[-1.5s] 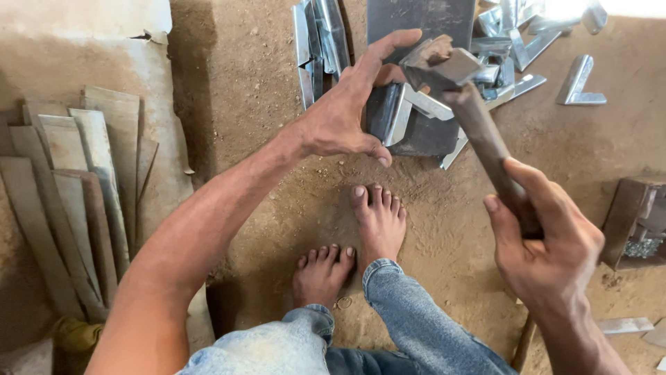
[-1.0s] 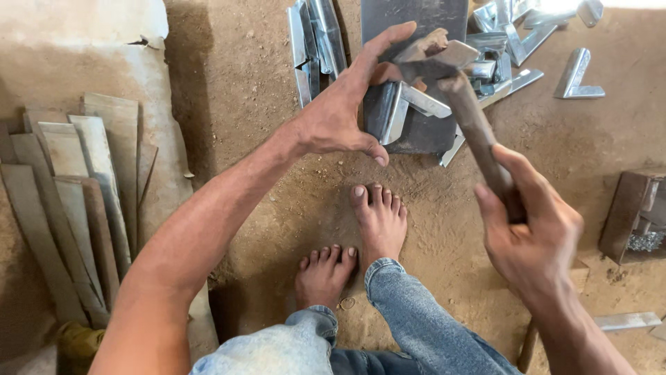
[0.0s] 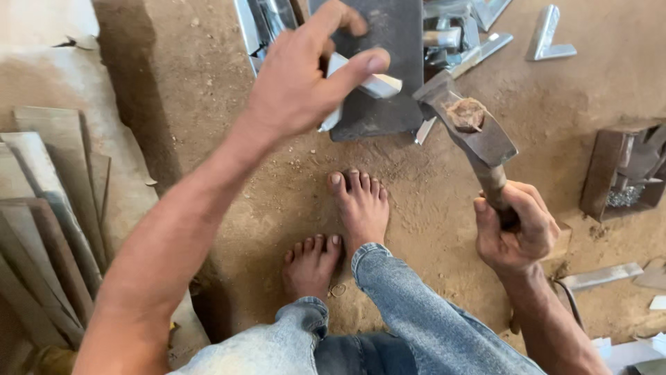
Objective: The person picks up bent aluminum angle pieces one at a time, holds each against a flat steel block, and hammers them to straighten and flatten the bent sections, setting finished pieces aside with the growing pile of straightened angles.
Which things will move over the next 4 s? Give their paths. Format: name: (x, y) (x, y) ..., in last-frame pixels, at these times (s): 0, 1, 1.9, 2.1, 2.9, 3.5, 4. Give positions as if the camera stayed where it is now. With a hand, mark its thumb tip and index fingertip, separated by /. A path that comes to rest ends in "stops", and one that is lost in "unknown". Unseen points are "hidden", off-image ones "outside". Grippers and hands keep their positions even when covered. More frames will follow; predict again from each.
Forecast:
hammer with wooden handle: (483, 158) (449, 169) (451, 111) (455, 97) (393, 188) (393, 157) (409, 148)
shiny metal angle piece: (354, 79) (363, 87) (367, 90) (365, 87) (337, 122) (329, 128) (331, 122)
left hand: (389, 81)/(354, 27) (352, 167)/(347, 15) (352, 162)/(353, 14) (354, 162)/(359, 11) (347, 153)/(328, 107) (353, 150)/(327, 77) (349, 135)/(306, 68)
right hand: (484, 198)/(508, 188) (446, 191)/(463, 183) (462, 181)/(486, 139) (463, 178)/(483, 132) (443, 236)/(448, 214) (428, 211)/(429, 184) (438, 205)/(444, 173)

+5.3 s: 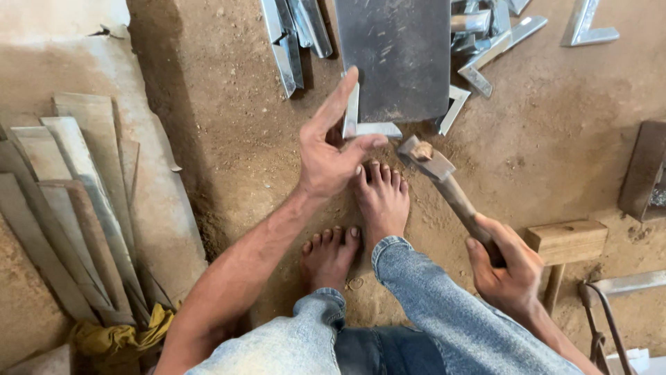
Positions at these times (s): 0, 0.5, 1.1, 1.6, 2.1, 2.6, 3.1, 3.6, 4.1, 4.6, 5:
hammer with wooden handle: (452, 194) (429, 191) (413, 166) (450, 157) (409, 190) (424, 181) (448, 172) (418, 134) (405, 150) (403, 154) (446, 198)
shiny metal angle piece: (357, 122) (352, 109) (350, 99) (353, 103) (322, 135) (355, 121) (356, 109) (357, 109) (355, 96) (353, 94) (329, 118)
left hand: (383, 142)/(350, 76) (379, 137)/(358, 66) (386, 134)/(359, 58) (364, 125)/(326, 60) (294, 118)/(318, 104) (357, 138)/(332, 97) (384, 127)/(341, 72) (388, 134)/(335, 53) (390, 126)/(340, 46) (389, 122)/(338, 39) (311, 117)/(314, 83)
right hand: (472, 239)/(484, 215) (462, 230)/(473, 210) (453, 203)/(453, 173) (472, 204)/(486, 177) (430, 227)/(441, 207) (440, 228)/(450, 203) (467, 224)/(484, 195) (449, 195)/(457, 155) (455, 207)/(454, 178) (447, 208)/(446, 176) (461, 236)/(477, 217)

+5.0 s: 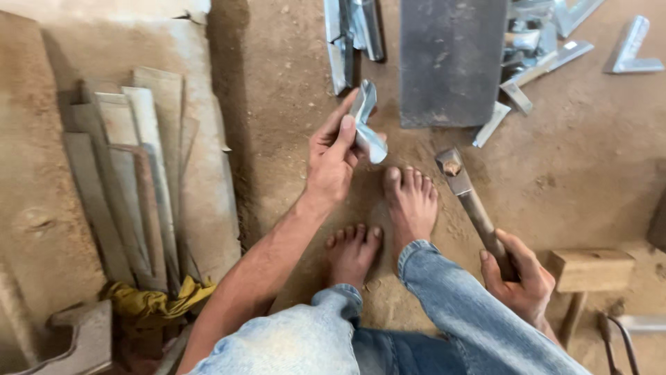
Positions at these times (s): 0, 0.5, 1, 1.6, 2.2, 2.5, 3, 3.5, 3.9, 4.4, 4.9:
hammer with wooden handle: (475, 210) (435, 199) (437, 199) (435, 192) (437, 195) (445, 161) (445, 161) (445, 161) (445, 161) (460, 209) (468, 165)
shiny metal angle piece: (364, 123) (386, 131) (563, 53) hidden hidden hidden hidden hidden hidden hidden hidden
shiny metal angle piece: (344, 44) (344, 44) (344, 44) (348, 67) (355, 118) (395, 208) (412, 176) (431, 190) (424, 214) (410, 119) (408, 115)
left hand: (357, 116)/(362, 86) (387, 118)/(403, 90) (344, 85)/(315, 40) (313, 102)/(298, 92) (339, 114)/(334, 102) (374, 218)/(373, 193) (395, 150)/(407, 149) (440, 230)/(436, 153) (412, 234)/(426, 169) (409, 126)/(398, 58) (414, 129)/(409, 47)
right hand: (485, 250)/(504, 232) (455, 231)/(459, 215) (450, 227)/(453, 214) (448, 206)/(447, 189) (449, 201)/(450, 180) (421, 218)/(424, 176) (419, 208)/(434, 177) (418, 209)/(422, 196) (428, 225)/(412, 215) (475, 256)/(488, 242) (483, 215)/(501, 193)

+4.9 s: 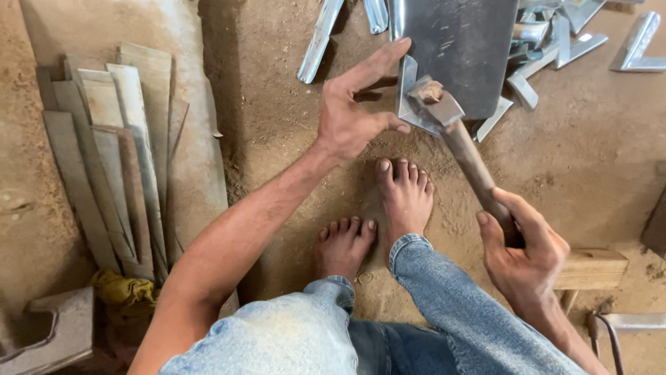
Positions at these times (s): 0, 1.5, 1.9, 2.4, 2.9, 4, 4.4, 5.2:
hammer with wooden handle: (468, 158) (550, 179) (556, 149) (577, 153) (561, 110) (557, 151) (528, 114) (540, 64)
shiny metal angle piece: (409, 104) (455, 18) (449, 47) (433, 125) (441, 62) (433, 65) (435, 65) (440, 64)
left hand: (414, 119)/(413, 32) (456, 69)/outside (477, 109)/outside (440, 181)/(449, 83) (432, 140)/outside (479, 33)/outside (438, 133)/outside (423, 139)/outside
right hand: (480, 211)/(499, 189) (506, 227)/(555, 200) (534, 232)/(577, 193) (581, 239)/(619, 195) (552, 191)/(597, 148) (546, 185)/(568, 177) (539, 150)/(552, 148) (531, 160)/(572, 110)

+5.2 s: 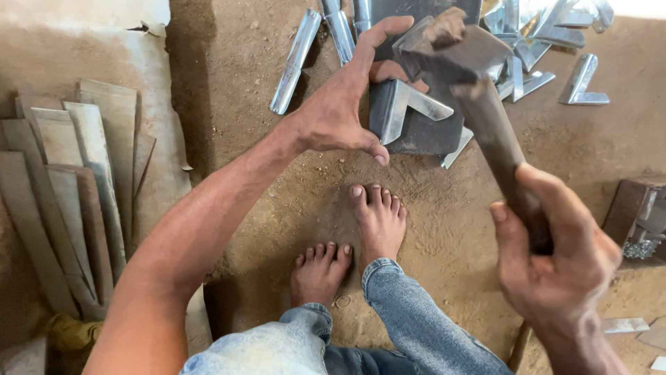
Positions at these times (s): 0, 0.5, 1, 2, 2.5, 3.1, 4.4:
hammer with wooden handle: (485, 120) (507, 123) (424, 202) (420, 206) (449, 178) (398, 212) (415, 219)
shiny metal angle piece: (404, 102) (377, 106) (373, 123) (376, 136) (368, 135) hidden hidden
shiny metal angle piece: (296, 63) (296, 63) (296, 63) (296, 63) (296, 63) (296, 56) (378, 190)
left hand: (390, 171)/(399, 27) (392, 175)/(391, 76) (381, 152)/(364, 96) (383, 162)/(374, 99) (385, 156)/(371, 91) (306, 93)/(251, 21) (402, 173)/(400, 170)
right hand: (487, 194)/(519, 153) (500, 205)/(531, 162) (458, 241)/(466, 218) (454, 249)/(464, 225) (465, 229)/(476, 199) (420, 256)/(423, 238) (378, 225)/(393, 214)

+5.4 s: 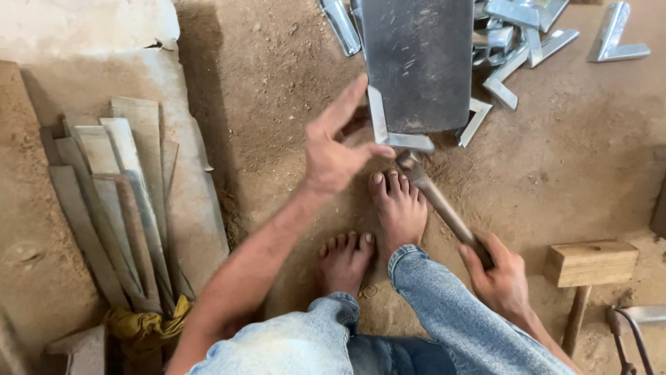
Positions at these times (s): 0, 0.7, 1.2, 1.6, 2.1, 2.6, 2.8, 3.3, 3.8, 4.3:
hammer with wooden handle: (439, 203) (436, 167) (429, 172) (448, 163) (471, 159) (539, 151) (557, 156) (566, 158) (482, 91) (472, 98)
shiny metal angle piece: (387, 131) (380, 110) (386, 119) (383, 119) (384, 124) (427, 70) (422, 102) (403, 102) (409, 87) (407, 88)
left hand: (402, 152)/(366, 71) (397, 145)/(379, 60) (384, 126)/(382, 60) (398, 143)/(382, 59) (395, 149)/(377, 64) (431, 139)/(436, 5) (438, 150)/(433, 61) (409, 171)/(402, 72) (408, 166)/(405, 13) (404, 163)/(399, 13)
right hand: (463, 250)/(470, 234) (461, 217)/(478, 190) (461, 222)/(471, 194) (481, 212)/(497, 188) (491, 212)/(509, 183) (527, 222)/(575, 186) (568, 243)/(608, 200) (578, 231)/(617, 184) (504, 169)/(528, 125) (503, 175)/(520, 137)

